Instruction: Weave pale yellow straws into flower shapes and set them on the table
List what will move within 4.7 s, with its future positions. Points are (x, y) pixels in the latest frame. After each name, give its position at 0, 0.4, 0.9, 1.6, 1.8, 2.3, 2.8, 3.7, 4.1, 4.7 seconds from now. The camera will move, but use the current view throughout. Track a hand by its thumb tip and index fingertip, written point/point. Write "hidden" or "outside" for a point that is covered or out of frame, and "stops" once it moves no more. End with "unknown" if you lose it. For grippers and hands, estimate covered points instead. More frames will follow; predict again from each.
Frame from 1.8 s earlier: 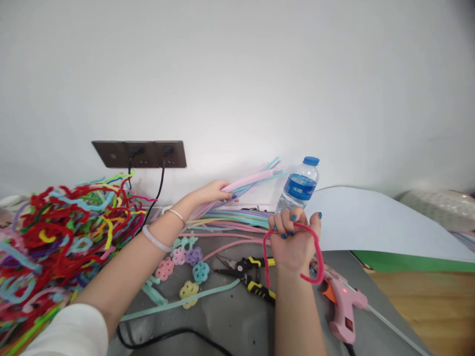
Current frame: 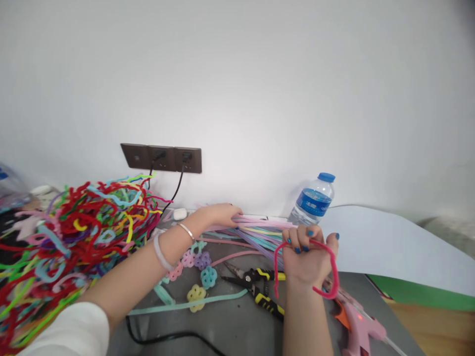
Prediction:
red-pink pipe cleaner: (313, 242) (262, 234) (225, 269) (210, 277) (219, 265) (234, 253) (242, 249) (244, 233) (247, 213) (246, 212)
bundle of straight pastel pipe cleaners: (251, 227) (234, 245) stops
mint green woven flower: hidden (140, 259) (140, 259) (140, 259) (140, 259) (140, 259) (138, 260) (147, 276) (184, 235) (185, 250)
left hand: (238, 226)/(245, 218) (266, 257)/(268, 263) (197, 291)/(199, 315) (174, 320)/(169, 342) (172, 315)/(166, 337) (63, 282)/(75, 278) (119, 288)/(139, 271) (139, 279)/(142, 283) (179, 239)/(182, 240) (167, 253)/(178, 245)
right hand: (337, 228)/(312, 239) (279, 218)/(279, 233) (243, 236)/(245, 245) (219, 244)/(224, 243) (227, 238)/(232, 240) (246, 225)/(250, 231) (253, 221)/(254, 229) (258, 220)/(259, 229) (258, 225)/(263, 222) (260, 225)/(265, 221)

